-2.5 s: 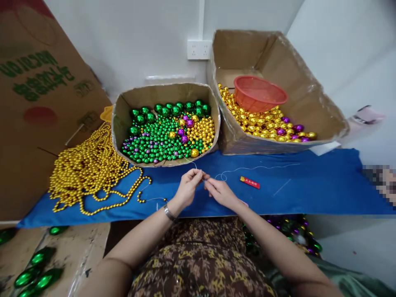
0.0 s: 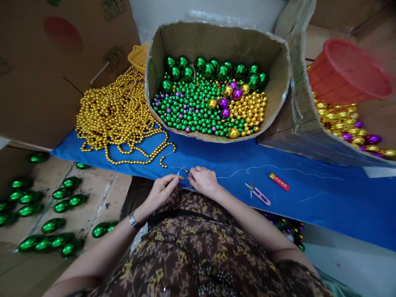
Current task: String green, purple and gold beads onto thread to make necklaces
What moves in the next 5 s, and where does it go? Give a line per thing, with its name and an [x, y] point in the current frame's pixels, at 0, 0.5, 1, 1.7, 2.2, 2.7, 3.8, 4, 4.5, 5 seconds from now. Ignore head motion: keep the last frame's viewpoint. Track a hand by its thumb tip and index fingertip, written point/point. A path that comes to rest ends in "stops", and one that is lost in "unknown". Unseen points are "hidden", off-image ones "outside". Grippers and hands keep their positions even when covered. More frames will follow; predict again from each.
long gold bead strand: [152, 157] [159, 151] [167, 148] [166, 147] [167, 148] [169, 147] [169, 148] [169, 148] [171, 150] [149, 169]
left hand: [179, 178]/[182, 182] [205, 164]/[203, 173] [211, 164]/[205, 173] [206, 161]/[203, 169] [208, 160]/[203, 163] [214, 164]/[211, 165] [216, 166]/[213, 169] [215, 166]/[214, 169] [216, 164]/[214, 169] [211, 168]/[209, 173]
right hand: [188, 177]/[192, 176] [209, 167]/[206, 166] [225, 165]/[218, 153] [231, 159]/[223, 147] [220, 163]/[214, 170] [213, 167]/[206, 159] [215, 168]/[212, 163] [216, 166]/[213, 163] [240, 154]/[236, 158] [237, 166]/[232, 156]

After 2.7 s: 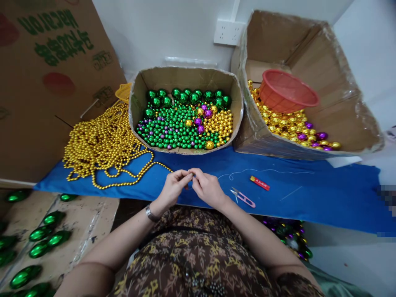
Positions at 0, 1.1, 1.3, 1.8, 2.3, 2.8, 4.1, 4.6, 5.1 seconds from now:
long gold bead strand: [152, 165] [151, 166] [152, 166] [153, 167] [133, 186] [156, 179] hidden hidden hidden
left hand: [193, 175]/[193, 177] [195, 177]/[194, 180] [194, 177]/[196, 180] [196, 175]/[196, 180] [192, 179]/[192, 184] [185, 187]/[186, 188] unknown
right hand: [194, 178]/[188, 172] [195, 179]/[193, 175] [196, 176]/[194, 174] [212, 163]/[210, 166] [210, 173]/[204, 165] [222, 179]/[226, 180] unknown

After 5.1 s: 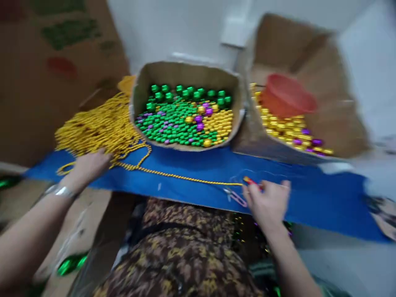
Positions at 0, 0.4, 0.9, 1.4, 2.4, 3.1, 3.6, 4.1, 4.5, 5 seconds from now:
long gold bead strand: hidden [167, 173] [183, 182] [181, 185] [175, 186] [131, 171] [134, 167] [137, 163] [134, 161] [128, 158]
short gold bead strand on thread: hidden hidden hidden hidden hidden [219, 164] [195, 163] [218, 165] [259, 168] [265, 171]

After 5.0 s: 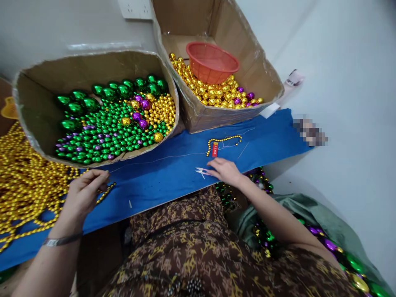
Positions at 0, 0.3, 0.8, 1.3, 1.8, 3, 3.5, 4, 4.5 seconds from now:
long gold bead strand: [56, 210] [60, 205] [31, 229] [24, 234] [51, 222] [59, 219] [52, 225] [86, 204] [69, 213]
pink thread snips: [205, 172] [205, 171] [180, 164] [170, 164] [140, 174] [140, 188] [160, 183] [230, 186] [206, 152]
left hand: [112, 174]/[108, 176] [110, 176]/[105, 179] [107, 177]/[105, 180] [111, 176]/[115, 179] [133, 174]/[141, 179] [134, 175]/[139, 183] [127, 175]/[132, 183] [87, 177]/[86, 184] [146, 174]/[146, 171]
right hand: [209, 168]/[208, 163] [211, 172]/[204, 168] [180, 167]/[181, 161] [169, 166]/[170, 162] [141, 173]/[134, 171] [145, 183]/[138, 181] [162, 182]/[158, 182] [232, 186]/[227, 188] [208, 155]/[202, 150]

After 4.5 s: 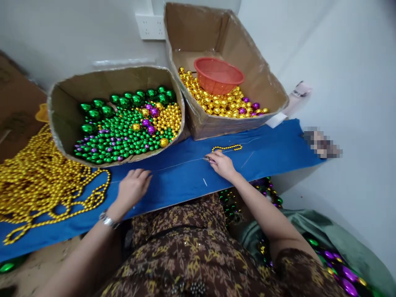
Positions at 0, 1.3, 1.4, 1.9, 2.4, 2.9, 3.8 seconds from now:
pink thread snips: [209, 158] [163, 172] [162, 171] [158, 173] [182, 158] [192, 171] [287, 194]
left hand: [150, 177]/[150, 174] [158, 180]/[160, 181] [157, 180]/[159, 181] [157, 180]/[159, 182] [145, 177]/[145, 177] [172, 167]/[176, 167] [237, 181]/[236, 185]
right hand: [211, 162]/[205, 157] [176, 172]/[175, 167] [175, 175]/[174, 166] [170, 174]/[167, 168] [187, 164]/[189, 156] [194, 174]/[192, 173] [263, 194]/[259, 188]

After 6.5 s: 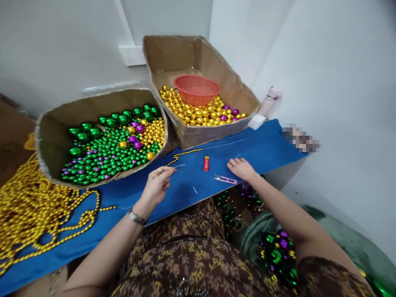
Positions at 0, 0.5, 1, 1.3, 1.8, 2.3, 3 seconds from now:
long beading needle: [237, 157] [185, 172] [182, 176] [181, 176] [181, 176] [181, 178] [200, 198]
right hand: [232, 165]/[231, 167] [194, 180]/[189, 177] [189, 183]/[185, 180] [189, 183]/[185, 181] [189, 183]/[185, 181] [188, 183]/[185, 181] [180, 185]/[176, 178]

